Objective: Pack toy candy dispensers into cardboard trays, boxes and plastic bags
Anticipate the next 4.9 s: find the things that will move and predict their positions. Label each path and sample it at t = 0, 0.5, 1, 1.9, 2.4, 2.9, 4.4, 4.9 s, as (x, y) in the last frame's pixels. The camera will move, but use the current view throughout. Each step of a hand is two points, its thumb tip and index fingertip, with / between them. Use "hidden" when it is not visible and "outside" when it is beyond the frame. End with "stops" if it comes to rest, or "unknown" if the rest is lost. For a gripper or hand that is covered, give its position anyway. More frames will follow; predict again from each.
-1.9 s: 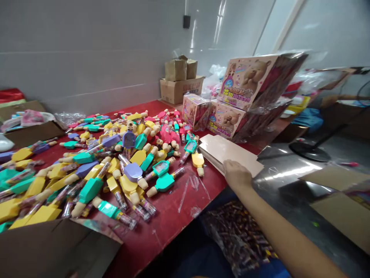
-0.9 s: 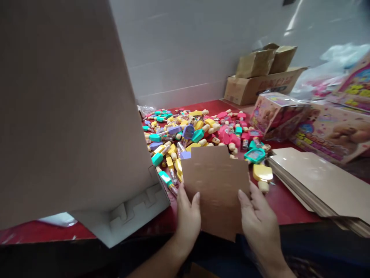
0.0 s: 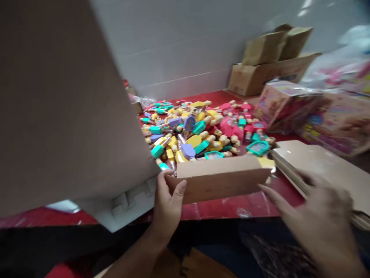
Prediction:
brown cardboard insert: (220, 178) (180, 215) (158, 201) (144, 199) (133, 194) (138, 195) (137, 231) (138, 229)
white cardboard display box: (72, 139) (72, 139) (72, 139) (72, 139) (72, 139) (72, 139) (74, 150) (110, 180)
right hand: (253, 185)/(266, 175) (185, 182)/(191, 176) (159, 177)/(159, 175) (137, 190)/(145, 179) (143, 175)/(147, 170) (143, 176)/(150, 175) (133, 174)/(136, 165) (148, 154)/(143, 156)

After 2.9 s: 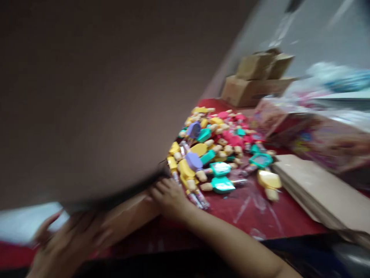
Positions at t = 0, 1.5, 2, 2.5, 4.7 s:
brown cardboard insert: (128, 219) outside (130, 275) (145, 222) (145, 222)
white cardboard display box: (104, 131) (29, 190) (98, 220) (110, 176) (110, 176)
right hand: (143, 200)/(151, 196) (140, 214)/(142, 195) (157, 175)/(147, 176) (205, 214)/(206, 208) (106, 220)/(119, 205)

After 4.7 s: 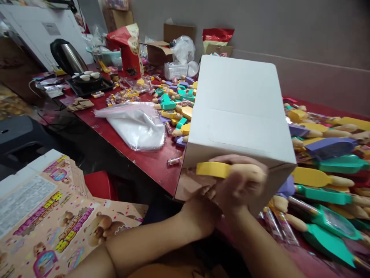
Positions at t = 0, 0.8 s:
yellow bear candy dispenser: (223, 170) (184, 150)
left hand: (222, 209)/(228, 195) (215, 195)/(225, 187)
right hand: (226, 169)/(220, 162) (296, 177)/(282, 169)

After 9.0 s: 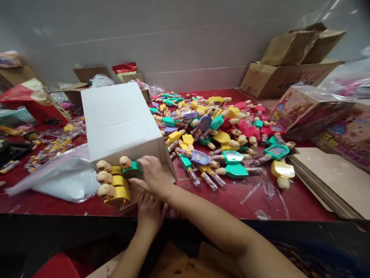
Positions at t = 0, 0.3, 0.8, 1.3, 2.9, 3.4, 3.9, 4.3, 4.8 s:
green bear candy dispenser: (185, 161) (185, 161) (182, 176) (164, 168) (129, 175) stops
green bear candy dispenser: (232, 157) (232, 157) (232, 157) (232, 157) (200, 198) (155, 183) (140, 184) (131, 188) (130, 192)
left hand: (163, 200)/(163, 191) (165, 195)/(166, 185) (179, 191)/(181, 191) (153, 211)/(153, 199) (182, 225)/(187, 224) (160, 224)/(166, 225) (172, 212)/(176, 198) (171, 208)/(174, 196) (167, 216)/(175, 212)
right hand: (136, 173)/(142, 162) (194, 177)/(197, 172) (187, 212)/(187, 199) (153, 164)/(165, 164) (194, 207)/(194, 204) (142, 176)/(144, 176) (117, 181)/(118, 182) (120, 197)/(124, 184) (237, 138)/(237, 137)

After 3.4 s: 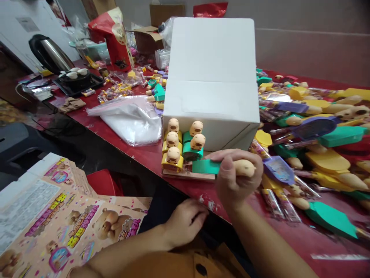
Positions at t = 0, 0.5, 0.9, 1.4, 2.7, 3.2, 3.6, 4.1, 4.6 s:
green bear candy dispenser: (213, 167) (203, 161) (194, 160) (193, 164) stops
yellow bear candy dispenser: (327, 160) (327, 160) (327, 160) (327, 160) (272, 163) (215, 145) (218, 142) stops
purple bear candy dispenser: (279, 170) (279, 170) (279, 170) (279, 170) (279, 170) (279, 170) (276, 164) (257, 227) hidden
left hand: (204, 209)/(206, 212) (213, 202)/(223, 193) (214, 199)/(222, 189) (211, 205)/(222, 206) (228, 197)/(230, 183) (223, 195)/(232, 186) (227, 196)/(236, 184) (261, 249)/(253, 248) (214, 208)/(217, 192)
right hand: (231, 159)/(236, 161) (193, 148)/(196, 150) (192, 167)/(198, 155) outside (279, 151)/(289, 148) (211, 136)/(218, 132) (277, 163)/(302, 154) (325, 276)/(336, 245) unknown

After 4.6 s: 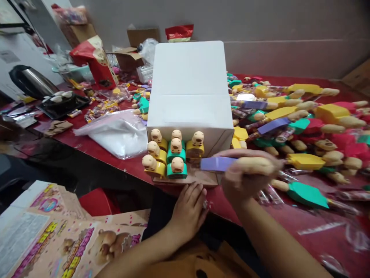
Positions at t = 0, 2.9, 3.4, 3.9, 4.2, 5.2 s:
red bear candy dispenser: hidden (369, 140) (326, 148) (271, 158) (220, 155) (207, 146)
left hand: (206, 207)/(207, 191) (213, 203)/(215, 199) (225, 215)/(235, 215) (227, 211)/(225, 192) (219, 206)/(218, 190) (225, 196)/(230, 182)

